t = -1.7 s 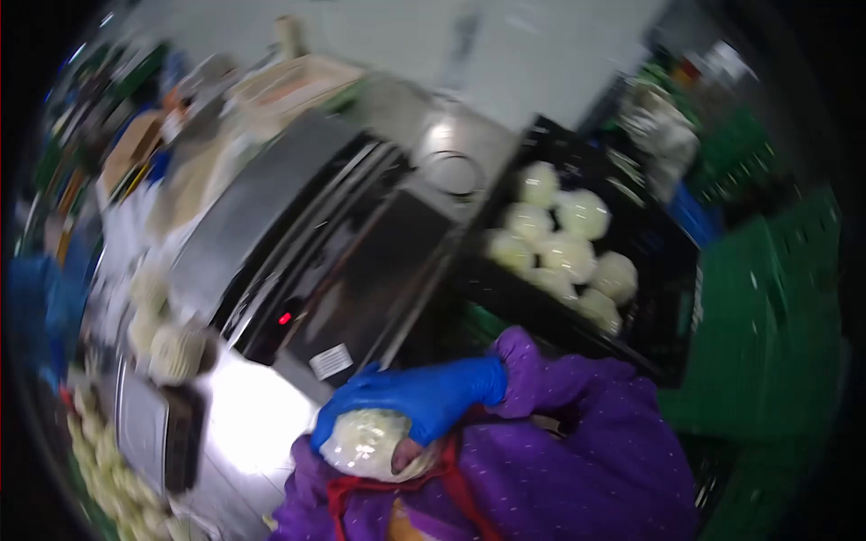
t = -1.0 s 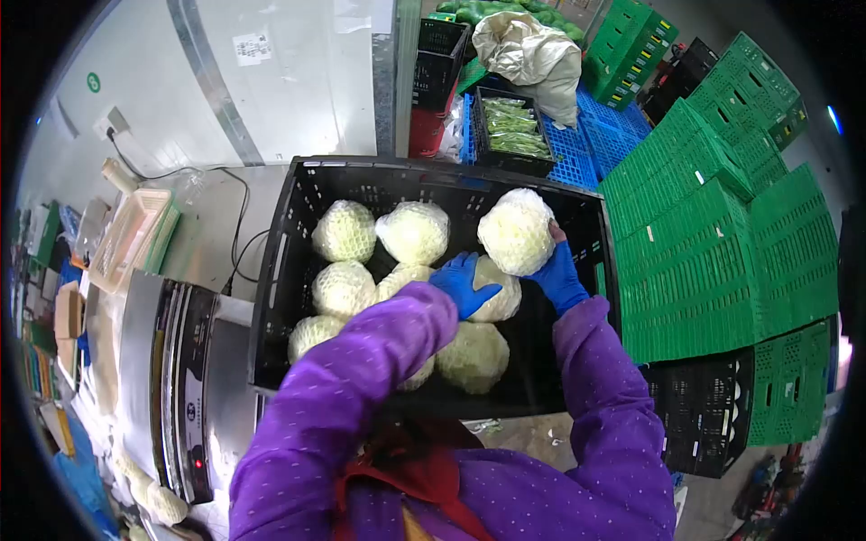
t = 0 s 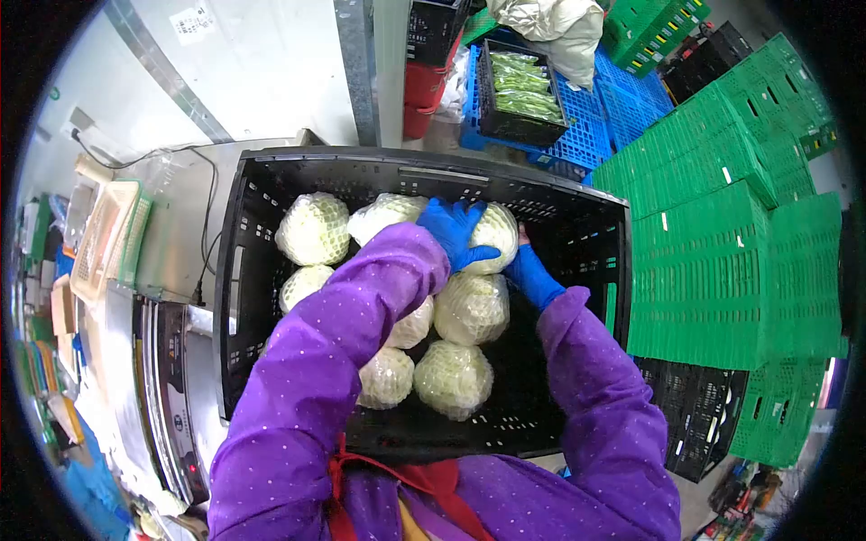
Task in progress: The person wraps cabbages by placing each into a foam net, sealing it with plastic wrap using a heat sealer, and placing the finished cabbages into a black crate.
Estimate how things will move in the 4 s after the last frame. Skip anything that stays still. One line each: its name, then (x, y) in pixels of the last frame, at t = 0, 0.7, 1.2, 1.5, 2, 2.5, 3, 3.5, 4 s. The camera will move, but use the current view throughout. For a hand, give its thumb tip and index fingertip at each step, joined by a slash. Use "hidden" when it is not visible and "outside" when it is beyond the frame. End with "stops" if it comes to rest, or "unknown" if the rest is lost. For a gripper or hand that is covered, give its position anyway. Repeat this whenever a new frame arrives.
cabbage in white foam net: (168, 498) (168, 498) (168, 498) (173, 488) (116, 435) (139, 390) (144, 373) stops
left hand: (492, 257)/(481, 201) (379, 279)/(370, 230) (178, 528)/(185, 521) (173, 507)/(180, 503) (117, 490)/(126, 472) (127, 467)/(130, 455) (164, 497)/(151, 484) (171, 493)/(169, 480) (103, 509)/(101, 504)
right hand: (514, 217)/(484, 214) (436, 179)/(420, 186) (148, 531)/(151, 524) (149, 483)/(157, 475) (97, 460)/(95, 448) (99, 398)/(105, 403) (103, 369)/(99, 376) (138, 369)/(138, 387) (64, 345)/(63, 349)

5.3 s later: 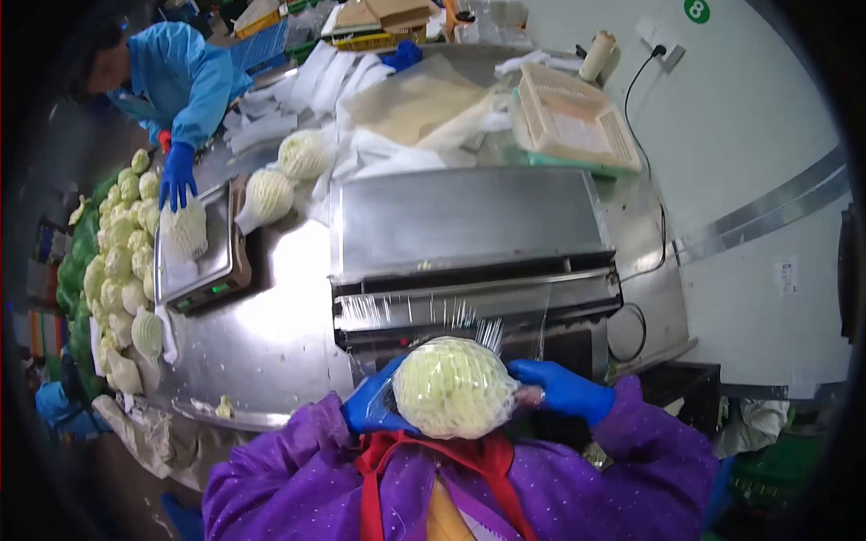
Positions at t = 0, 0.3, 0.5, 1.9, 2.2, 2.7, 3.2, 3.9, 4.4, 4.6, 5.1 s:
cabbage in white foam net: (453, 387) (451, 393) (450, 389) (391, 375) (383, 430) (387, 473) (555, 487) outside hidden hidden hidden
left hand: (418, 429)/(421, 352) (419, 434)/(426, 378) (398, 431)/(419, 385) (333, 365)/(352, 370) (308, 403)/(335, 407) (338, 399)/(378, 409) (625, 513)/(618, 516) (586, 525)/(597, 519) (343, 377)/(351, 344) (255, 296)/(267, 284) (296, 196)/(309, 201)
right hand: (519, 391)/(502, 365) (510, 388)/(509, 386) (523, 379)/(515, 395) (402, 356)/(401, 365) (355, 412)/(356, 418) (347, 488)/(336, 454) outside/(639, 528) outside/(592, 540) (595, 494)/(593, 474) (382, 391)/(372, 362) (330, 129)/(347, 128)

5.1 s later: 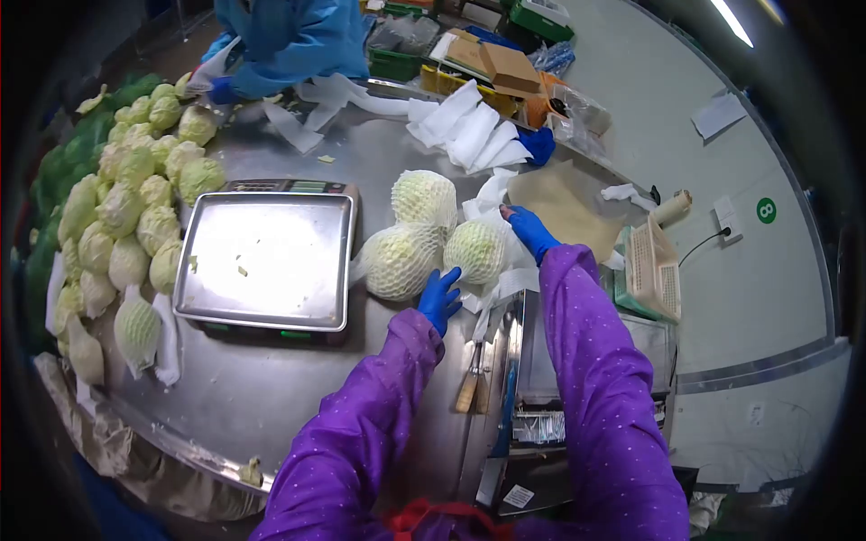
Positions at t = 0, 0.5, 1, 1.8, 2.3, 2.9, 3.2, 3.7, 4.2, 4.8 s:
cabbage in white foam net: (476, 250) (485, 257) (631, 359) (627, 372) (627, 372) (628, 364) (640, 406) (591, 485) (561, 508) (572, 501)
left hand: (454, 270)/(439, 269) (465, 259)/(456, 247) (642, 351)/(615, 333) (528, 423)/(548, 425) (671, 442)/(667, 443) (603, 387)/(622, 328) (629, 439)/(643, 373) (568, 507)/(562, 475) (545, 511)/(541, 493) (507, 489)/(505, 489)
right hand: (500, 206)/(503, 209) (505, 232)/(513, 232) (660, 355)/(649, 334) (645, 417)/(638, 417) (727, 414)/(720, 416) (628, 376)/(633, 339) (643, 416)/(632, 388) (634, 462)/(625, 466) (609, 507)/(601, 504) (621, 493)/(614, 494)

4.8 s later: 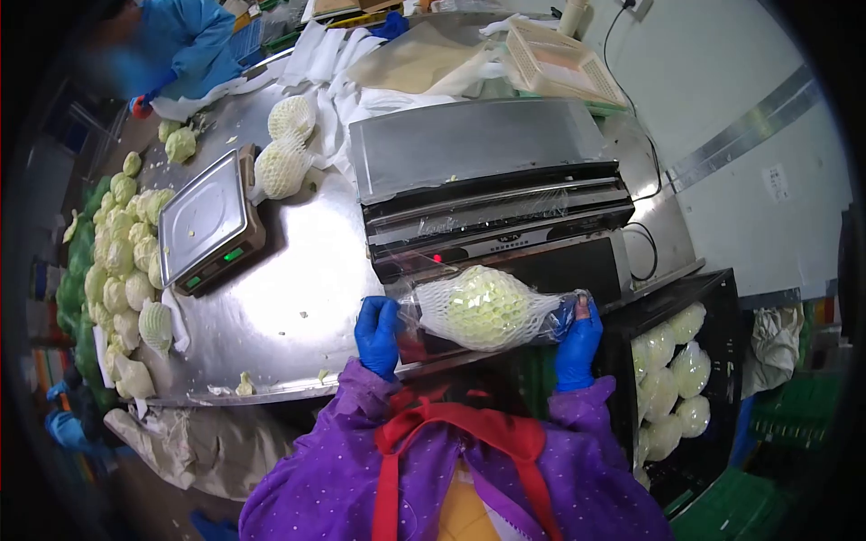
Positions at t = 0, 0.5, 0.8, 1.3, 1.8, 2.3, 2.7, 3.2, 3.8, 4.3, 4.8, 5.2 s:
cabbage in white foam net: (483, 308) (450, 317) (441, 317) (383, 414) (443, 471) (658, 472) (685, 467) (670, 465) hidden hidden hidden hidden
cabbage in white foam net: (281, 168) (281, 168) (281, 168) (281, 168) (281, 168) (281, 168) (281, 168) (281, 168) (281, 168) (280, 167) (288, 169) (301, 169)
left hand: (391, 305)/(394, 308) (344, 292)/(349, 301) (372, 279)/(375, 287) (359, 359)/(353, 346) (466, 405)/(503, 431) (664, 416)/(656, 431) (679, 485)/(673, 483) (685, 439)/(685, 435) (688, 423)/(692, 406) (288, 174)/(255, 189) (294, 178)/(259, 177) (291, 150)/(280, 143)
right hand: (583, 296)/(573, 300) (548, 284)/(541, 296) (474, 278)/(479, 279) (356, 355)/(342, 338) (546, 389)/(535, 350) (655, 491)/(678, 437) (698, 470)/(698, 464) (682, 448)/(679, 448) (712, 428)/(714, 422) (661, 283)/(654, 278) (553, 236)/(551, 238) (521, 247)/(521, 248)

